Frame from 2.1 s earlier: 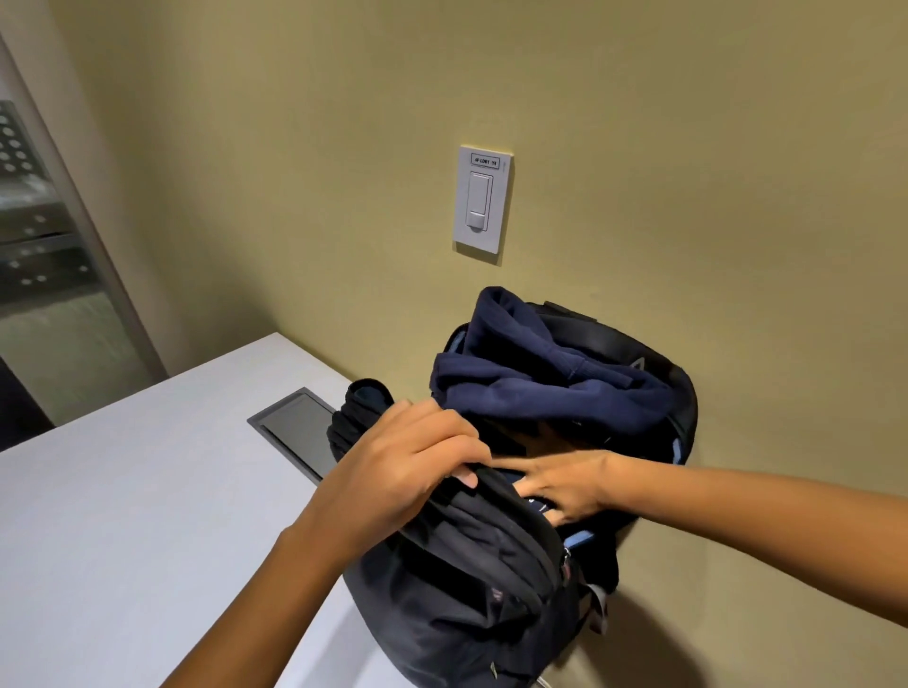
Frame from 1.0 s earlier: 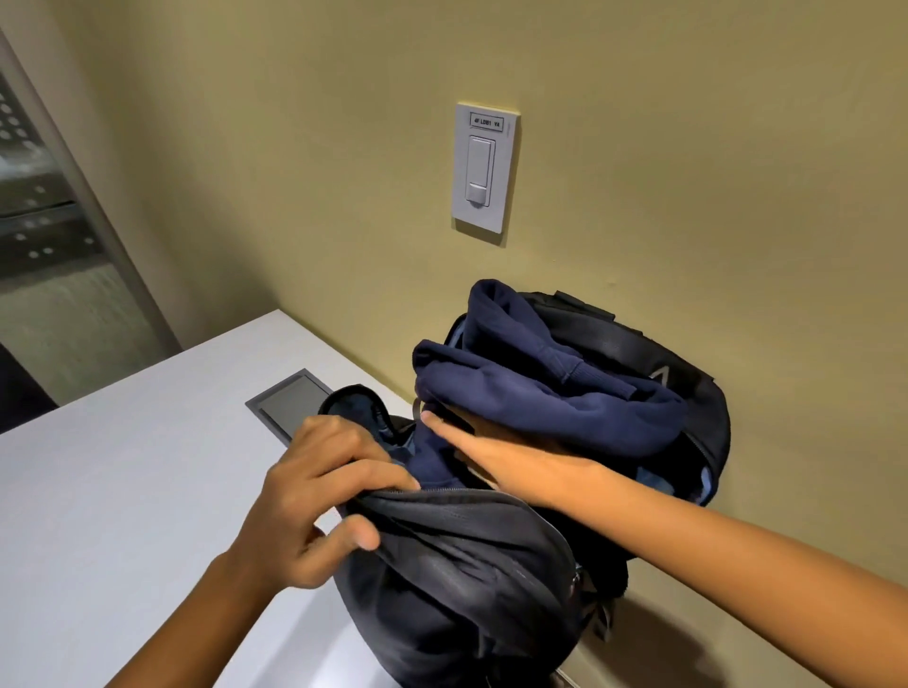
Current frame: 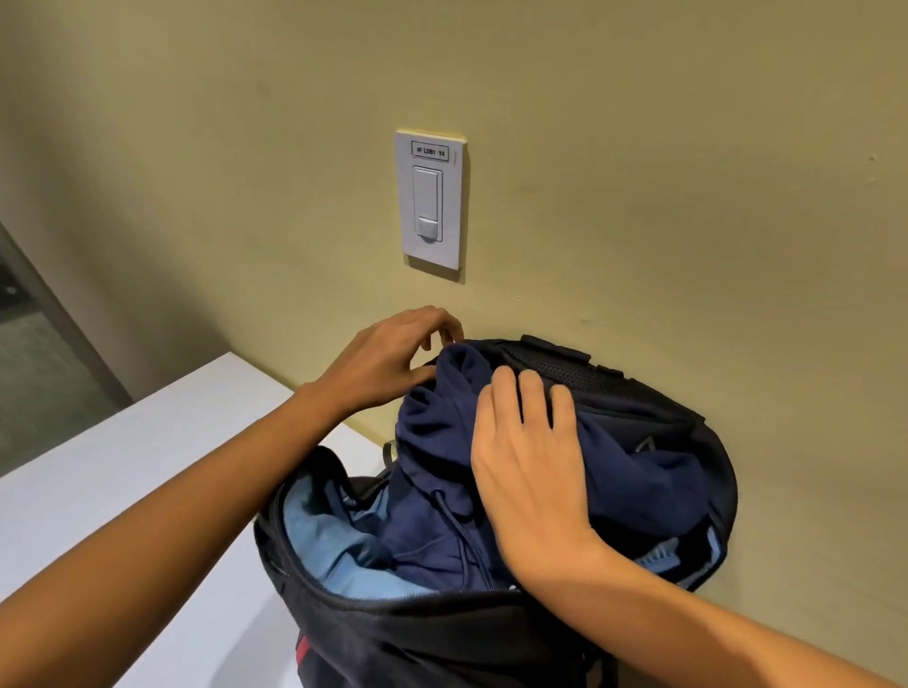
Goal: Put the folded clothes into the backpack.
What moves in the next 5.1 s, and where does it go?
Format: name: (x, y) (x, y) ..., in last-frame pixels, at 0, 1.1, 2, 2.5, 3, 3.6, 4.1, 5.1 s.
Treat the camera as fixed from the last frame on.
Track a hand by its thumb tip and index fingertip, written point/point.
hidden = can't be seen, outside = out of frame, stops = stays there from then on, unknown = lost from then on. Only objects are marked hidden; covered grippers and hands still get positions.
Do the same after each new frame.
navy blue hoodie: (461, 475) (474, 485) (510, 510) (509, 505) (504, 528) (600, 469) stops
black backpack with red trim: (475, 603) (468, 610) (482, 596) (478, 596) (492, 603) (475, 645) (489, 620) (495, 581)
left hand: (439, 361)/(457, 337) (487, 330)/(525, 316) (612, 416)/(651, 395) (613, 373)/(595, 378) (635, 400)/(631, 386) (512, 545)/(500, 528) (545, 543)/(556, 540) (685, 642)/(708, 596)
right hand: (521, 432)/(518, 406) (463, 426)/(501, 365) (574, 492)/(571, 427) (573, 509)/(570, 439) (572, 466)/(576, 428) (658, 572)/(625, 514) (591, 657)/(610, 645) (643, 625)/(649, 659)

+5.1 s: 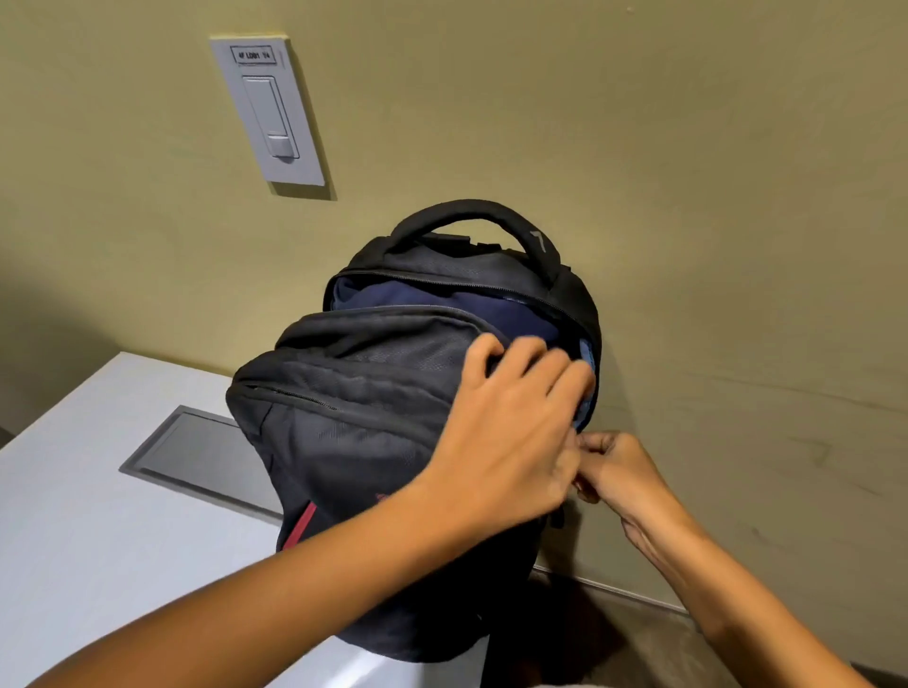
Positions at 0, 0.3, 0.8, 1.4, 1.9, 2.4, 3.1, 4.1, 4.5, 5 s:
black backpack with red trim: (411, 433) (412, 431) (415, 432) (430, 439) (443, 449) (409, 434) (388, 430) (380, 406) (407, 411) (345, 420)
left hand: (565, 428)/(574, 389) (524, 473)/(529, 458) (518, 489)/(537, 483) (527, 286)/(506, 287) (556, 300)/(535, 298) (361, 251)/(358, 262) (304, 270)/(302, 273) (283, 310)/(282, 315) (293, 405)/(298, 416) (234, 398)/(234, 369)
right hand: (553, 448)/(558, 467) (555, 446)/(567, 473) (532, 494)/(538, 490) (520, 498)/(541, 500) (530, 353)/(543, 335) (528, 360)/(535, 351) (418, 307)/(427, 295) (359, 312)/(345, 304) (322, 283)/(331, 284) (310, 322)/(317, 314)

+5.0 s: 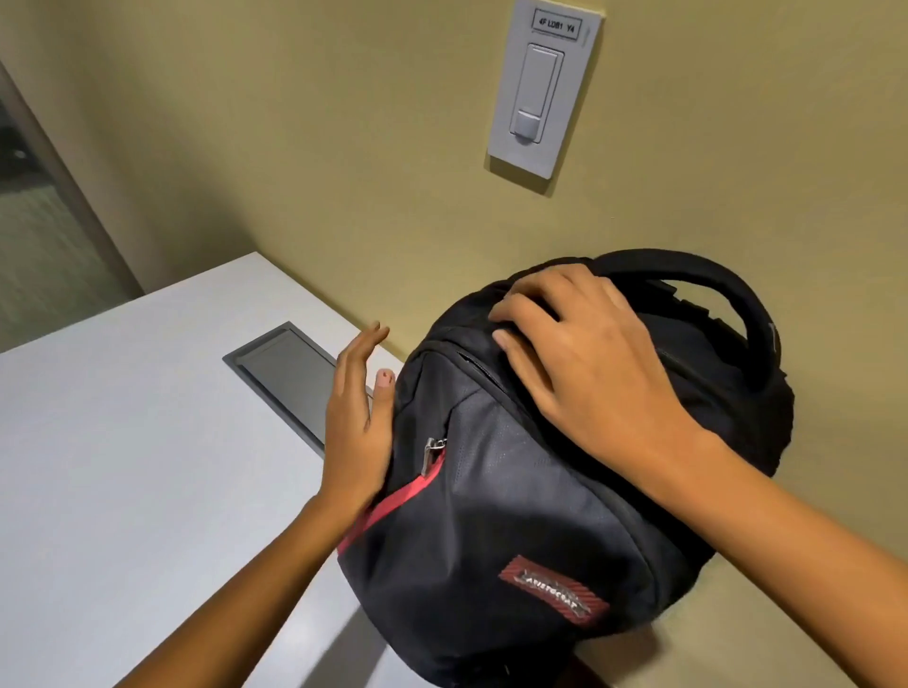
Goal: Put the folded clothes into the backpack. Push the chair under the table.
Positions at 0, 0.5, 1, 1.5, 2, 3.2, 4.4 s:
black backpack with red trim: (553, 468) (554, 459) (544, 460) (537, 449) stops
left hand: (388, 363)/(391, 330) (533, 439)/(522, 370) (529, 478)/(508, 411) (528, 466)/(514, 416) (411, 564)/(426, 554) unknown
right hand: (508, 325)/(511, 317) (547, 502)/(547, 428) (581, 494)/(586, 430) (611, 516)/(594, 480) (522, 574)/(502, 551) unknown

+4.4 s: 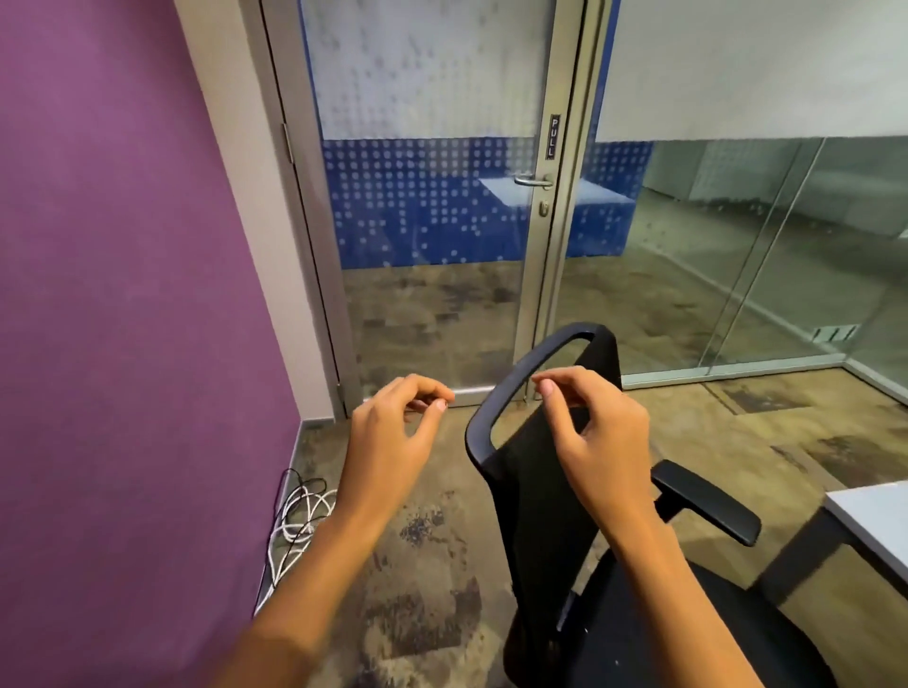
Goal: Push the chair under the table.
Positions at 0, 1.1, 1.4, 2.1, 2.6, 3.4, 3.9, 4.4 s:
black wheeled office chair: (582, 553) (582, 553) (582, 553) (588, 569) (597, 572) (601, 604) (623, 630) (650, 679)
left hand: (441, 400)/(451, 401) (490, 273)/(491, 272) (529, 278)/(531, 282) (544, 333)/(583, 343) (531, 336)/(579, 355) (542, 355)/(585, 380) (561, 371)/(607, 397) (584, 412)/(640, 440)
right hand: (549, 382)/(540, 376) (512, 286)/(514, 283) (531, 297)/(560, 296) (525, 343)/(559, 383) (525, 367)/(546, 399) (536, 397)/(533, 429) (558, 423)/(560, 459) (590, 486)/(595, 523)

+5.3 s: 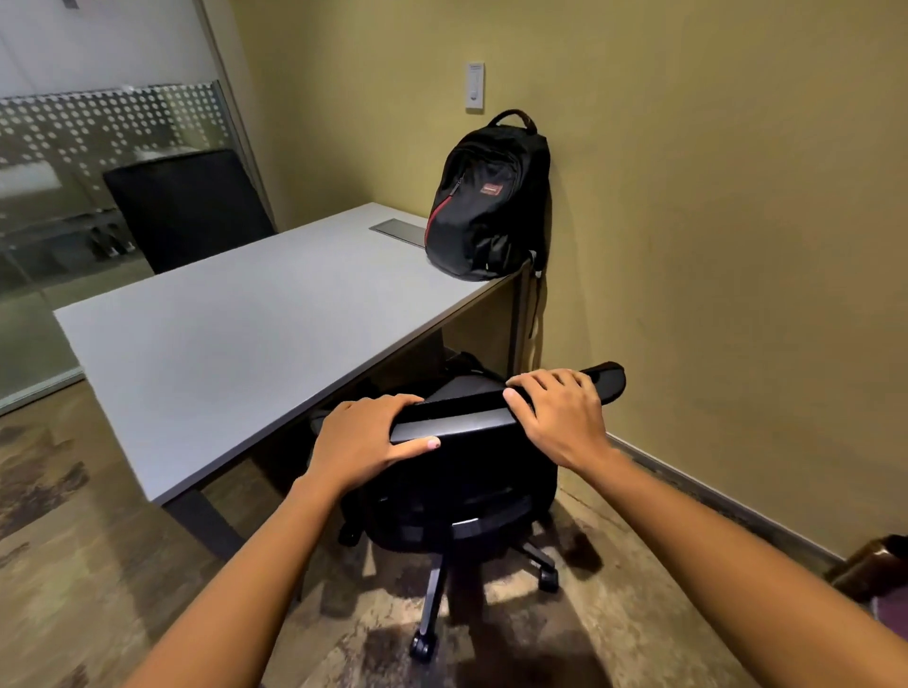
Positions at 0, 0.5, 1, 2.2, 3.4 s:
black wheeled office chair: (457, 468) (494, 357) (551, 306) (523, 245) (540, 244)
left hand: (443, 435)/(430, 392) (498, 342)/(473, 321) (543, 299)/(507, 289) (505, 246)/(474, 245) (472, 266)/(460, 252)
right hand: (512, 387)/(514, 387) (538, 304)/(532, 311) (561, 269)/(550, 274) (514, 228)/(502, 234) (516, 224)/(515, 235)

